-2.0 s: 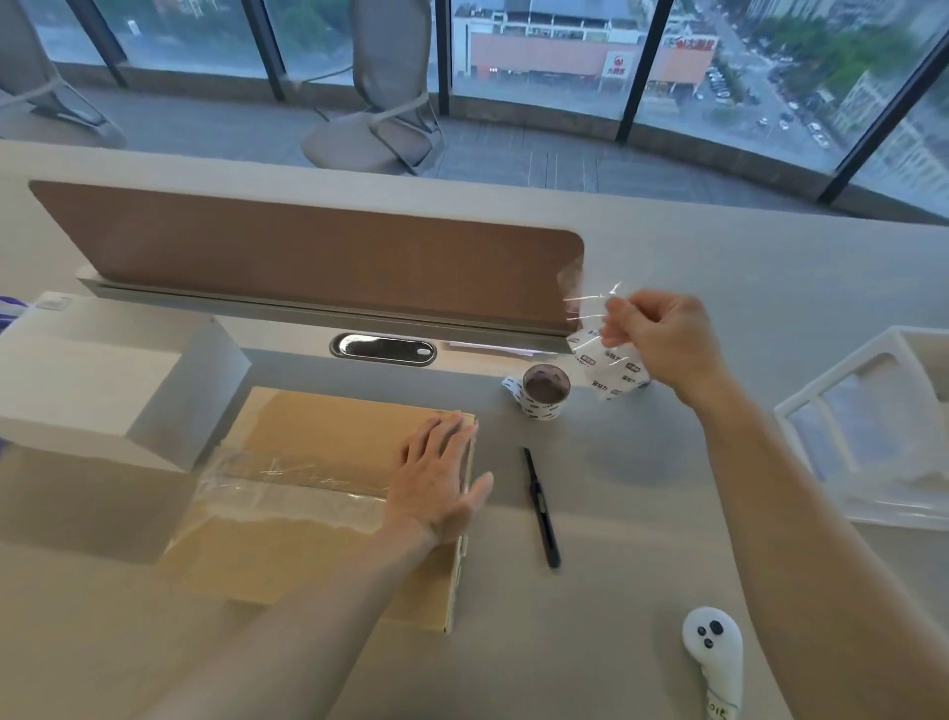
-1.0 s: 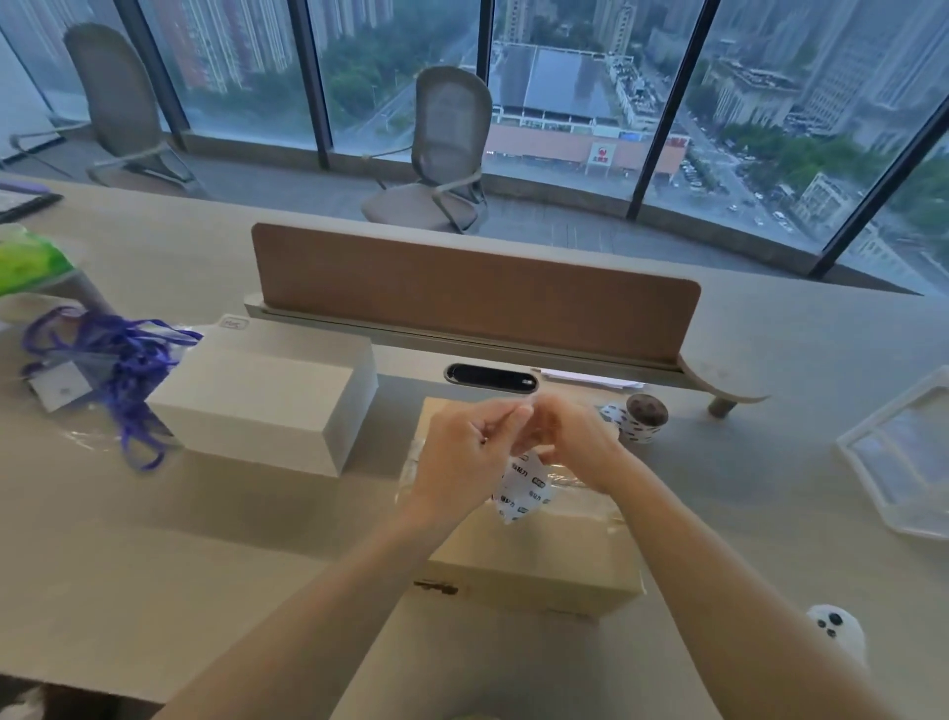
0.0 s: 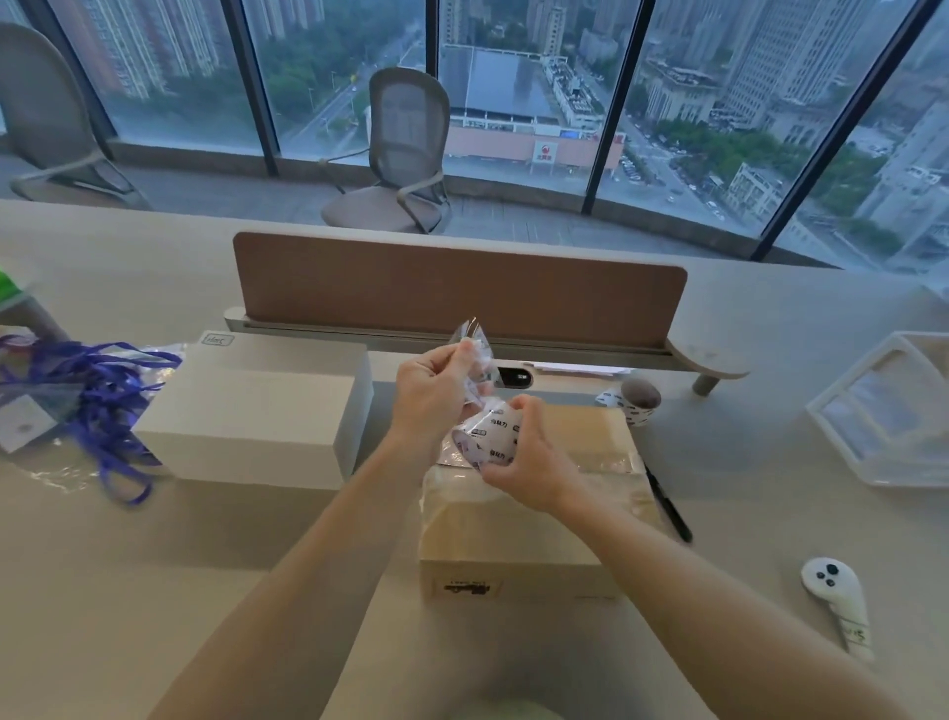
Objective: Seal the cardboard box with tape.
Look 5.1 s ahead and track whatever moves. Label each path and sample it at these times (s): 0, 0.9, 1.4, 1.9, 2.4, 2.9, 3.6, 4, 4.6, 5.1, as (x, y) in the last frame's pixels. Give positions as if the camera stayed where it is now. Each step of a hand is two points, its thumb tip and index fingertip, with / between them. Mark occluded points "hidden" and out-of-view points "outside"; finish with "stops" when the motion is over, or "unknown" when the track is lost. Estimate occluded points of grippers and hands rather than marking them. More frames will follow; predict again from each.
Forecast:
clear tape roll with white printed core: (489, 436) (492, 461) (474, 460) (477, 462) (480, 464) (484, 458) (514, 454) (516, 453) (634, 457) (639, 462)
left hand: (469, 344)/(486, 355) (403, 458)/(423, 461) (402, 468)/(420, 476) (423, 476)/(445, 508) (430, 488)/(429, 489) (491, 493)/(452, 433) (500, 488)/(455, 429) (518, 486)/(468, 429) (520, 492)/(471, 429) (510, 494)/(469, 428)
right hand: (479, 465)/(506, 408) (501, 461)/(450, 446) (472, 469)/(450, 465) (458, 471)/(428, 468) (478, 472)/(447, 432) (483, 472)/(462, 407) (518, 480)/(506, 407) (519, 480)/(500, 431) (636, 481)/(613, 422) (679, 496)/(642, 442)

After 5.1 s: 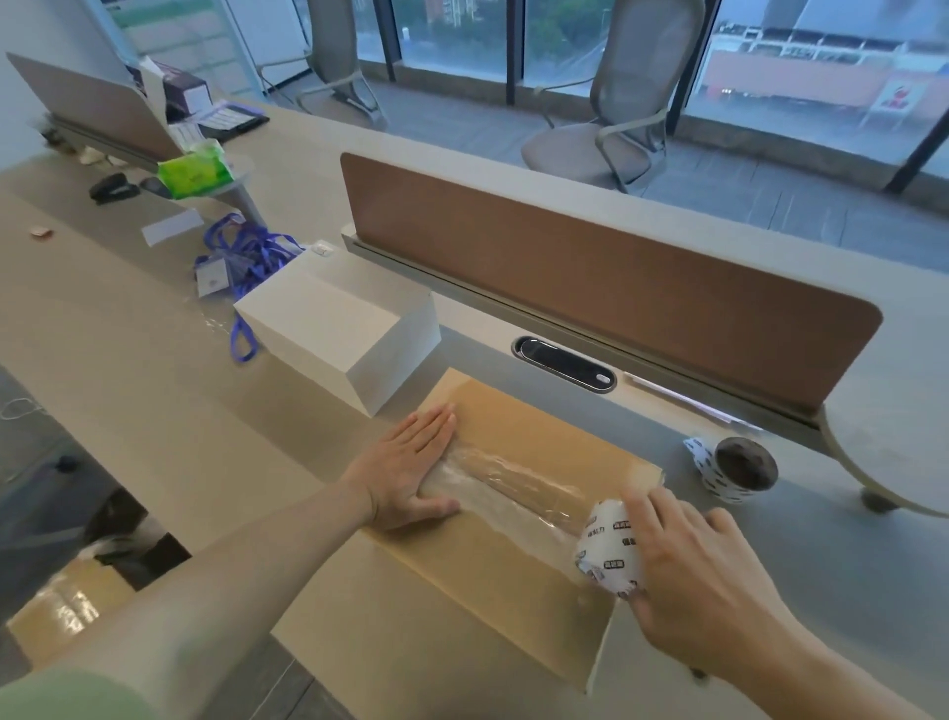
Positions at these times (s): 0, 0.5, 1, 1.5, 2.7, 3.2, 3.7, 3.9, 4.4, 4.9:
clear tape roll with white printed core: (612, 546) (715, 606) (704, 605) (684, 605) (652, 595) (648, 594) (647, 592) (644, 592) stops
left hand: (461, 496)/(455, 409) (463, 495)/(454, 410) (462, 498)/(454, 410) (461, 498)/(452, 412) (511, 439)/(506, 390) (495, 424)/(473, 380) (611, 491)/(591, 424) (619, 500)/(591, 425) (643, 544)/(637, 460) (667, 590)/(678, 531)
right hand: (637, 620)/(635, 523) (744, 681)/(736, 600) (729, 668)/(720, 597) (702, 649)/(700, 597) (659, 628)/(667, 591) (659, 626)/(669, 575) (659, 622)/(673, 569) (658, 623)/(669, 570) (656, 621)/(669, 569) (649, 623)/(662, 570)

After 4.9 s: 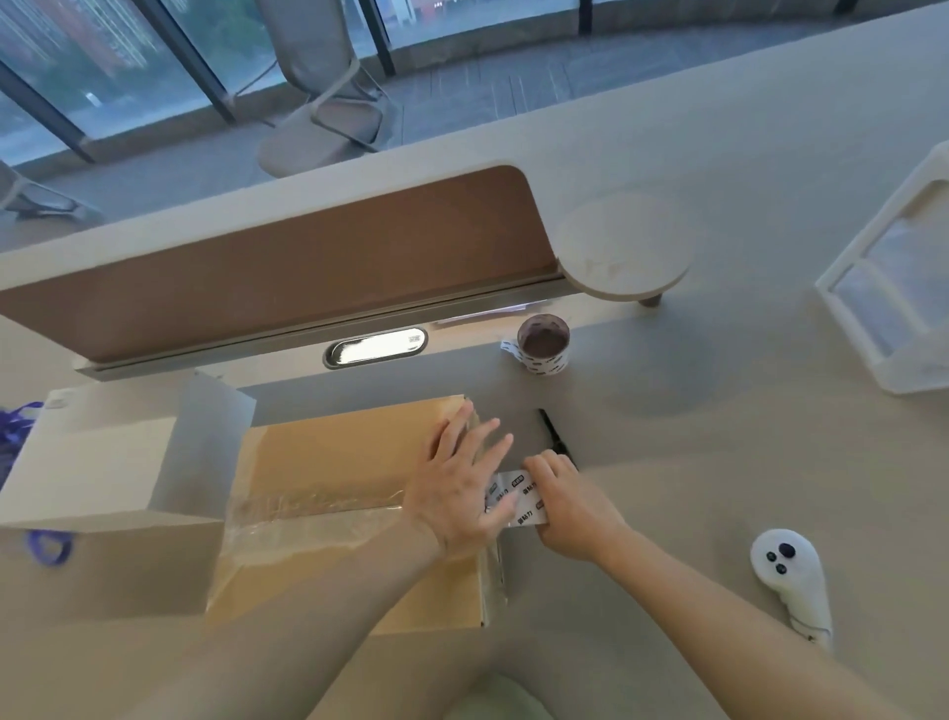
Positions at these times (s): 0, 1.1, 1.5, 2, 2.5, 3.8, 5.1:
clear tape roll with white printed core: (516, 499) (551, 495) (605, 487) (611, 476) (610, 435) (597, 493) (600, 494)
black utility knife: (553, 434) (553, 434) (553, 434) (553, 434) (581, 495) (633, 608) (526, 519)
left hand: (515, 490)/(507, 435) (507, 491)/(499, 425) (513, 496)/(501, 428) (604, 512)/(598, 480) (596, 470)/(588, 454) (579, 506)/(574, 498) (592, 493)/(568, 488)
right hand: (536, 517)/(524, 469) (592, 508)/(575, 480) (650, 509)/(619, 455) (635, 507)/(632, 450) (593, 514)/(611, 502) (627, 651)/(640, 658) (539, 550)/(542, 547)

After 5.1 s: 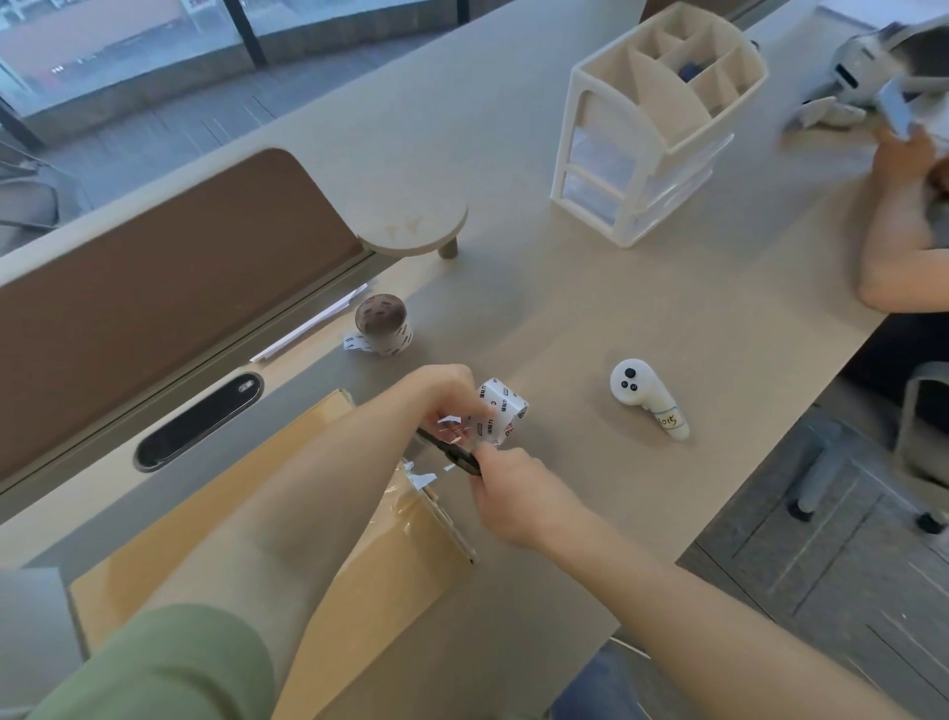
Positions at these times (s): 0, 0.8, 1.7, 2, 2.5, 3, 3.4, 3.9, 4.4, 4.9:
clear tape roll with white printed core: (498, 411) (498, 402) (489, 386) (447, 305) (325, 326) (283, 370) (269, 401) (245, 426) (249, 429) (271, 411)
black utility knife: (457, 454) (436, 445) (492, 474) (492, 429) (498, 407) stops
left hand: (493, 413)/(472, 424) (490, 413)/(477, 422) (483, 386)/(468, 398) (435, 319)/(430, 329) (321, 354)/(320, 352) (275, 395)/(275, 397) (257, 428)/(256, 425) (225, 453)/(232, 450) (227, 456)/(229, 460) (249, 442)/(264, 449)
right hand: (481, 472)/(481, 471) (482, 466)/(470, 461) (525, 495)/(522, 488) (508, 459)/(509, 453) (443, 395)/(439, 431) (410, 419)/(414, 460) (410, 428)/(415, 461) (402, 392)/(417, 438) (358, 465)/(425, 481) (317, 376)/(299, 323)

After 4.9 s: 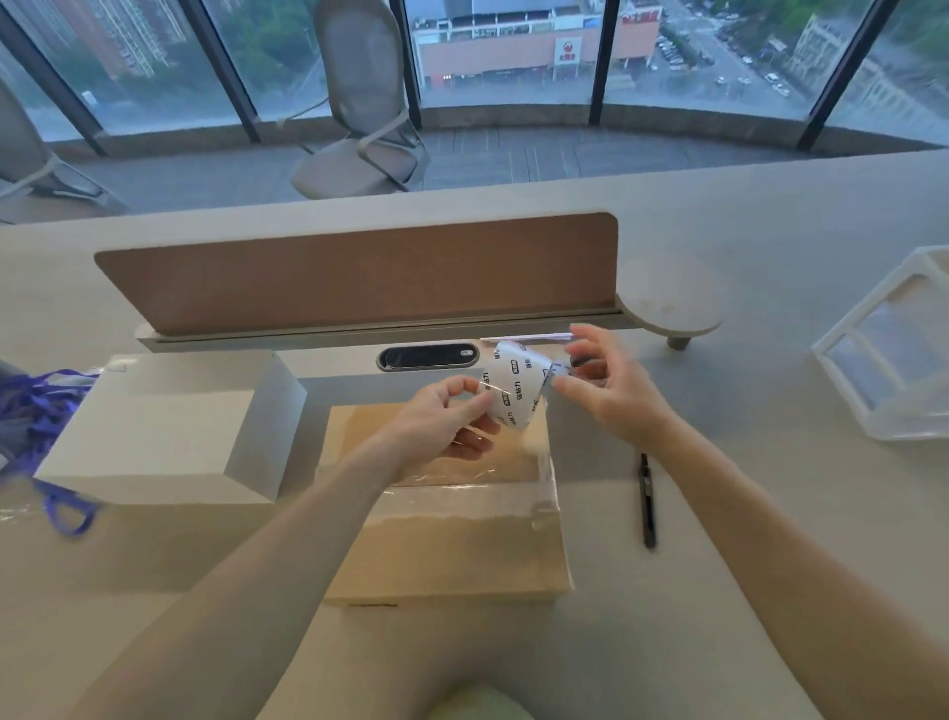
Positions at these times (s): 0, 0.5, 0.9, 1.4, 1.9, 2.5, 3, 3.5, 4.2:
clear tape roll with white printed core: (516, 383) (587, 454) (653, 441) (700, 390) (701, 363) (686, 375) (693, 371) (692, 371) (675, 389)
left hand: (493, 393)/(496, 403) (549, 457)/(577, 417) (582, 416)/(580, 400) (662, 327)/(665, 322) (694, 295)/(701, 301) (691, 320)/(697, 300) (695, 360)/(685, 316) (725, 351)/(691, 309) (566, 417)/(528, 387)
right hand: (554, 379)/(563, 338) (584, 487)/(571, 417) (648, 486)/(671, 433) (676, 409)/(729, 403) (680, 369)/(721, 374) (661, 383)/(697, 385) (661, 377)/(691, 387) (656, 389)/(662, 375) (604, 408)/(642, 404)

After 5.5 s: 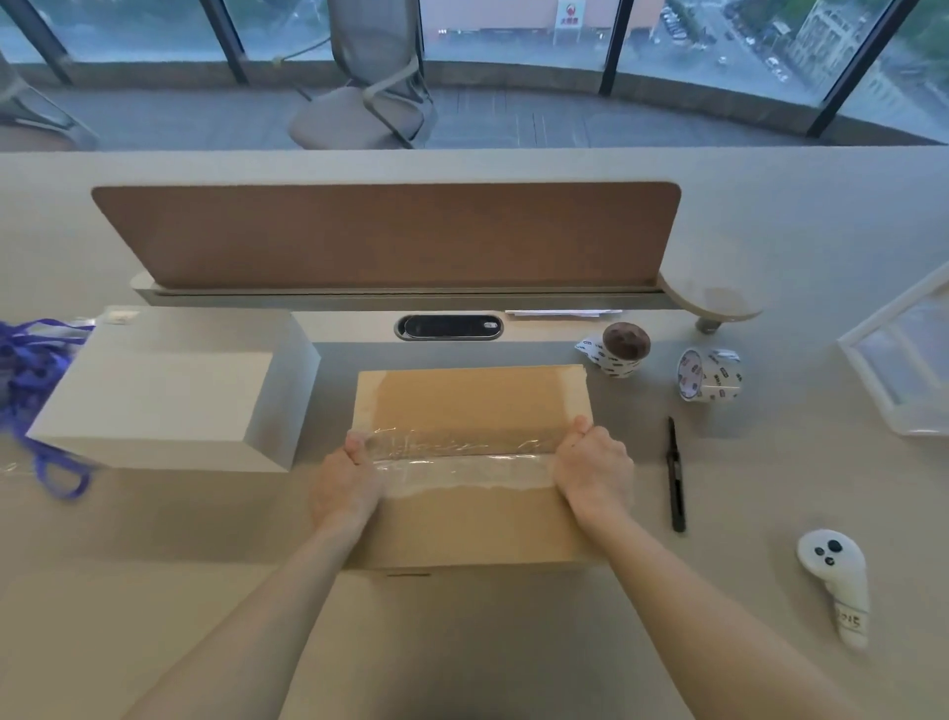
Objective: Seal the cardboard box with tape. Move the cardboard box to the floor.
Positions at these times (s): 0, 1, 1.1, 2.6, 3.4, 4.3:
brown cardboard box: (474, 468) (435, 517) (467, 555) hidden hidden hidden
left hand: (345, 433)/(356, 449) (388, 449)/(389, 464) (428, 470)/(420, 476) unknown
right hand: (590, 416)/(592, 442) (601, 464)/(610, 497) (658, 519)/(654, 553) unknown

